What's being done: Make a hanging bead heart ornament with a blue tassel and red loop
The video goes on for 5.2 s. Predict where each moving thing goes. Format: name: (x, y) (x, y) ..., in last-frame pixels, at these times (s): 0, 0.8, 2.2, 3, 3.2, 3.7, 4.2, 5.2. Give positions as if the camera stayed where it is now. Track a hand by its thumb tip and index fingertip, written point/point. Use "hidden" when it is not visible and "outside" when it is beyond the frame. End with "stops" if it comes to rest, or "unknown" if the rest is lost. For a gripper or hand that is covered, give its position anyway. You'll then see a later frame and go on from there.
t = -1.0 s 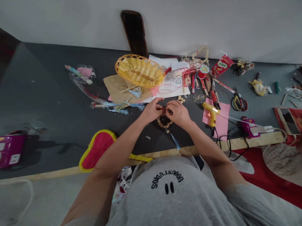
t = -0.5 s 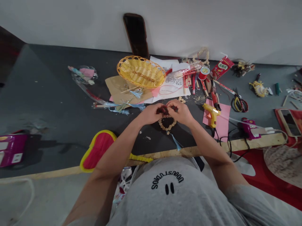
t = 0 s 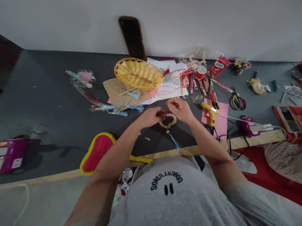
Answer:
bead heart with blue tassel: (168, 121) (167, 120) (167, 120) (163, 121) stops
left hand: (165, 118)/(167, 114) (166, 117)/(168, 113) (164, 116)/(167, 114) (166, 113)/(166, 112) stops
right hand: (169, 105)/(168, 107) (172, 105)/(171, 103) (166, 106)/(170, 111) (166, 115)/(166, 116) (166, 115)/(166, 117) (167, 115)/(165, 116) (165, 114)/(164, 114) (166, 115)/(165, 117)

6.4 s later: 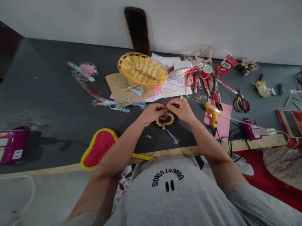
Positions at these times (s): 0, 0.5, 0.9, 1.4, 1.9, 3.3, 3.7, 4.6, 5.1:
right hand: (168, 106)/(168, 108) (169, 102)/(170, 105) (169, 100)/(172, 104) (170, 98)/(172, 103) (177, 91)/(177, 97) (170, 98)/(173, 103) (168, 101)/(172, 105) (167, 104)/(170, 106) (173, 96)/(177, 100)

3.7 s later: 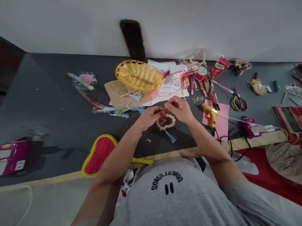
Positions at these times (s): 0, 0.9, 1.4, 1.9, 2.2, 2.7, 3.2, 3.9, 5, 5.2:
bead heart with blue tassel: (166, 122) (167, 122) (168, 121) (166, 123) (165, 124) (165, 121) (169, 119) (169, 116) (167, 110) (166, 110)
thin red string: hidden hidden (169, 109) (169, 110) (167, 112) hidden hidden hidden (172, 92) (172, 92)
left hand: (169, 112)/(166, 113) (170, 114)/(168, 115) (169, 116)/(168, 115) (168, 117)/(169, 117) (165, 117)/(167, 115) (168, 108)/(168, 105) (167, 114)/(168, 112) (172, 103)/(168, 103) (162, 95)/(155, 98) (159, 92)/(152, 96)
right hand: (165, 104)/(169, 107) (164, 107)/(167, 109) (169, 99)/(173, 103) (167, 101)/(171, 105) (166, 104)/(169, 106) (166, 104)/(168, 106) (168, 102)/(171, 105) (168, 98)/(170, 101) (183, 100)/(183, 104) (184, 100)/(184, 105)

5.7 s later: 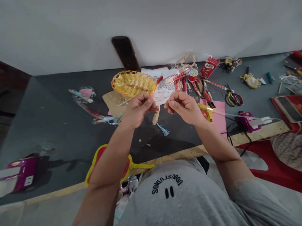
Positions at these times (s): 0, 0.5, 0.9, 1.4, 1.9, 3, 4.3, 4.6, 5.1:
bead heart with blue tassel: (156, 116) (160, 115) (162, 113) (162, 112) (163, 111) (159, 106) (167, 107) (145, 105) (159, 109)
left hand: (155, 99)/(151, 102) (166, 105)/(161, 104) (165, 100)/(160, 104) (164, 101)/(162, 103) (160, 106)/(161, 105) (149, 92)/(147, 95) (164, 87)/(160, 88) (167, 78)/(164, 81) (162, 87)/(158, 91)
right hand: (169, 102)/(170, 104) (157, 87)/(160, 91) (159, 92)/(157, 92) (166, 100)/(167, 104) (163, 107)/(159, 105) (170, 107)/(171, 110) (167, 85)/(166, 89) (167, 75)/(165, 78) (159, 105)/(158, 95)

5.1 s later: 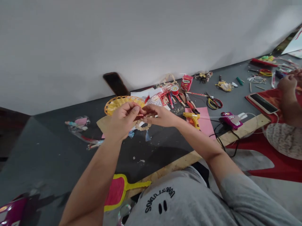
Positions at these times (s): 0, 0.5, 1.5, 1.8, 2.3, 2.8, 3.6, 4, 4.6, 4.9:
bead heart with blue tassel: (143, 124) (145, 128) (147, 130) (146, 129) (147, 129) (146, 129) (148, 129) (151, 129) (157, 140) (154, 140)
cream bead heart: (169, 80) (169, 80) (165, 79) (168, 78) (172, 72) (175, 73) (170, 79) (171, 82) stops
left hand: (141, 106)/(140, 110) (142, 112)/(141, 114) (143, 125)/(143, 125) (142, 124)/(143, 125) (143, 124)/(145, 125) (142, 124)/(144, 126) (144, 126)/(147, 124) (150, 126)/(152, 124) (157, 136)/(159, 132) (154, 138)/(156, 131)
right hand: (143, 121)/(142, 112) (145, 124)/(146, 123) (166, 77)/(166, 75) (167, 75)/(167, 74) (170, 66)/(175, 66) (172, 70)/(173, 67) (172, 68)/(171, 68) (149, 124)/(148, 125) (150, 125)/(153, 124) (149, 127)/(150, 126)

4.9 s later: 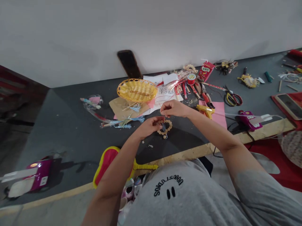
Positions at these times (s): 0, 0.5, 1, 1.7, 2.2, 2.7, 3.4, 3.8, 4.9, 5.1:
bead heart with blue tassel: (165, 128) (163, 126) (162, 125) (162, 125) (158, 121) (153, 99) (161, 96) (155, 97) (151, 96) (151, 96)
thin red string: hidden hidden (162, 109) hidden hidden (159, 65) (161, 52) (166, 53) (169, 69) (169, 70)
left hand: (166, 126)/(167, 119) (165, 113)/(166, 111) (162, 106)/(163, 105) (161, 105)/(162, 102) (155, 106)/(158, 105) unknown
right hand: (161, 114)/(162, 114) (161, 110)/(161, 110) (169, 108)/(169, 108) (158, 113)/(159, 115) (159, 113)/(160, 113) (153, 83)/(158, 84) (157, 60)/(164, 62) (158, 63)/(165, 68) (161, 75)/(163, 80) (162, 77)/(163, 80)

